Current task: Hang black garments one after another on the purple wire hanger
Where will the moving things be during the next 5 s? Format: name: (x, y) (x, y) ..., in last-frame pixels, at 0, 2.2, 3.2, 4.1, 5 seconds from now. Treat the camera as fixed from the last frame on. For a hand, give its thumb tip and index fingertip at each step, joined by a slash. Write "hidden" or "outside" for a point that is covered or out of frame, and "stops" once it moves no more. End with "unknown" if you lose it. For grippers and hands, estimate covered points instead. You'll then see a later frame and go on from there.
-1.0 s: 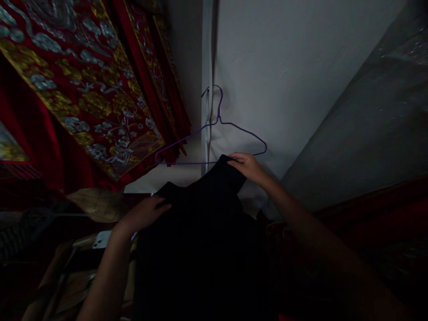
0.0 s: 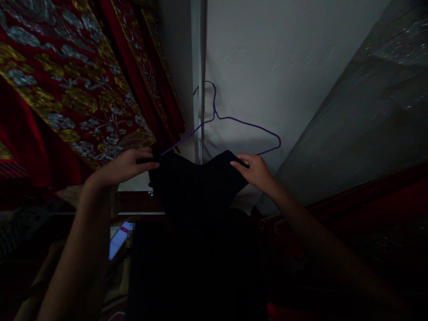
black short-sleeved dress: (201, 223) (221, 205) (189, 242) (201, 193) (197, 211)
purple wire hanger: hidden (210, 117) (174, 187) (199, 116) (197, 137)
right hand: (231, 162)/(231, 164) (247, 177)/(233, 150) (235, 163)/(232, 164) (271, 124)/(267, 121) (200, 200)/(199, 213)

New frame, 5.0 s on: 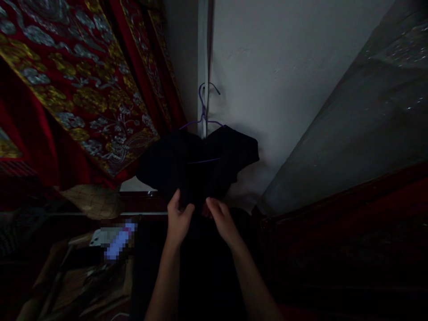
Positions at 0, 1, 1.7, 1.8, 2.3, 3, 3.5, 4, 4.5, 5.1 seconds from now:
black short-sleeved dress: (203, 210) (208, 209) (207, 205) (207, 205) (208, 202) (197, 208) (203, 231) (210, 250) (224, 254) (197, 236)
left hand: (193, 202)/(191, 189) (207, 209)/(208, 209) (201, 205)/(201, 205) (200, 194)/(200, 188) (203, 147)/(201, 148) (148, 186)/(151, 188) (189, 191)/(190, 189) (214, 198)/(215, 196) (212, 228)/(215, 233) (174, 198)/(173, 201)
right hand: (206, 199)/(204, 212) (205, 202)/(210, 218) (205, 134)/(207, 148) (202, 138)/(202, 155) (208, 151)/(206, 164) (209, 198)/(209, 213) (206, 206)/(208, 212) (207, 205)/(202, 197) (238, 207)/(230, 206) (219, 144)/(214, 152)

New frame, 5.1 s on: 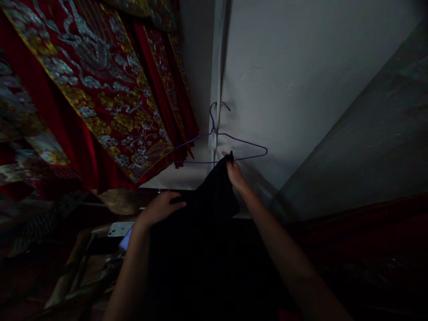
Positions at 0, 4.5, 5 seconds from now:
black short-sleeved dress: (204, 241) (216, 204) (206, 220)
purple wire hanger: (214, 146) (236, 138) (217, 147)
right hand: (228, 157)/(223, 162) (253, 163)/(273, 138) (242, 183)/(253, 171)

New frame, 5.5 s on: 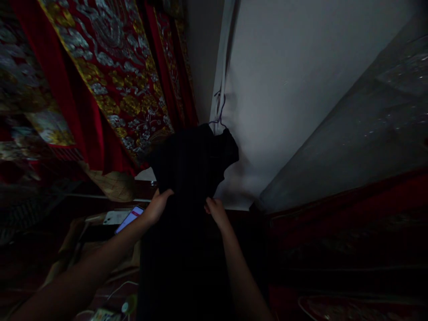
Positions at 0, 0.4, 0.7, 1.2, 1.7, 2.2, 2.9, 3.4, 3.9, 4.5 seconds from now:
black short-sleeved dress: (189, 210) (203, 210) (209, 212) (210, 212) (209, 213) (207, 213) (207, 210) (207, 211) (207, 211) (209, 214)
left hand: (174, 191)/(173, 188) (184, 198)/(183, 187) (198, 229)/(204, 228) (198, 231)/(211, 220) (201, 232)/(211, 224) (196, 230)/(209, 220) (196, 228)/(209, 220) (199, 231)/(207, 222) (198, 235)/(211, 226) (202, 239)/(210, 233)
right hand: (205, 197)/(206, 208) (208, 204)/(209, 218) (202, 205)/(203, 221) (207, 204)/(207, 217) (208, 209)/(208, 221) (208, 211)/(204, 218) (206, 209)/(209, 212) (208, 211)/(208, 218) (208, 210)/(206, 217) (218, 187)/(217, 195)

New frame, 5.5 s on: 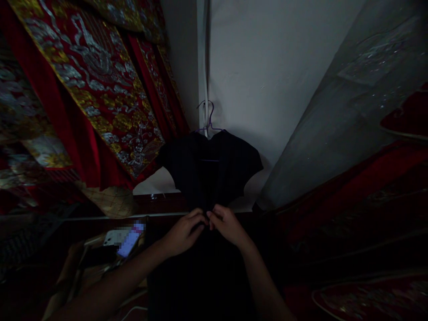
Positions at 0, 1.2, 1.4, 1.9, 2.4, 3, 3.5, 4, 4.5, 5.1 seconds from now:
black short-sleeved dress: (207, 216) (204, 214) (204, 215) (205, 217) (203, 214) (206, 212) (206, 209) (208, 208) (194, 215) (206, 223)
left hand: (203, 226)/(210, 228) (198, 222)/(200, 215) (201, 222)/(201, 223) (196, 222)/(197, 225) (194, 221)/(195, 224) (203, 225)/(203, 228) (206, 188)/(209, 180) (202, 144)/(204, 144) unknown
right hand: (205, 212)/(212, 220) (202, 211)/(207, 219) (203, 213)/(208, 220) (201, 213)/(205, 223) (196, 218)/(198, 229) (211, 151)/(212, 158) (215, 148)/(214, 156) (210, 161)/(212, 169) (207, 186)/(207, 194) (229, 190)/(228, 194)

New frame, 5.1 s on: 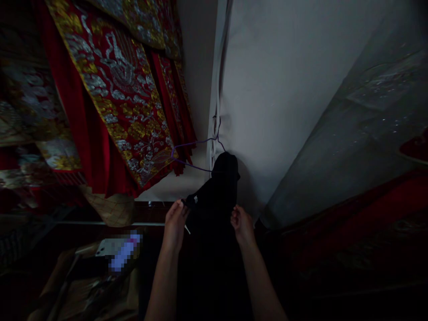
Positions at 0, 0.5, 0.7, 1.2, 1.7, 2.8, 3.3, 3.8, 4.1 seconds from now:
black short-sleeved dress: (211, 241) (218, 258) (224, 260) (223, 254) (207, 241) (223, 227) (237, 220) (230, 217) (237, 209)
purple wire hanger: (207, 153) (207, 153) (207, 153) (207, 153) (207, 153) (225, 150) (223, 150) (225, 150) (242, 139)
left hand: (183, 202)/(184, 203) (210, 208)/(212, 210) (220, 212)/(222, 212) (211, 224)/(213, 218) (198, 228)/(199, 232) (186, 155)/(194, 152) (185, 148)/(184, 149) (192, 146)/(194, 145) (198, 140)/(197, 131)
right hand: (235, 205)/(234, 210) (227, 205)/(225, 215) (229, 205)/(214, 213) (225, 213)/(225, 215) (222, 170)/(219, 171) (260, 166)/(270, 149) unknown

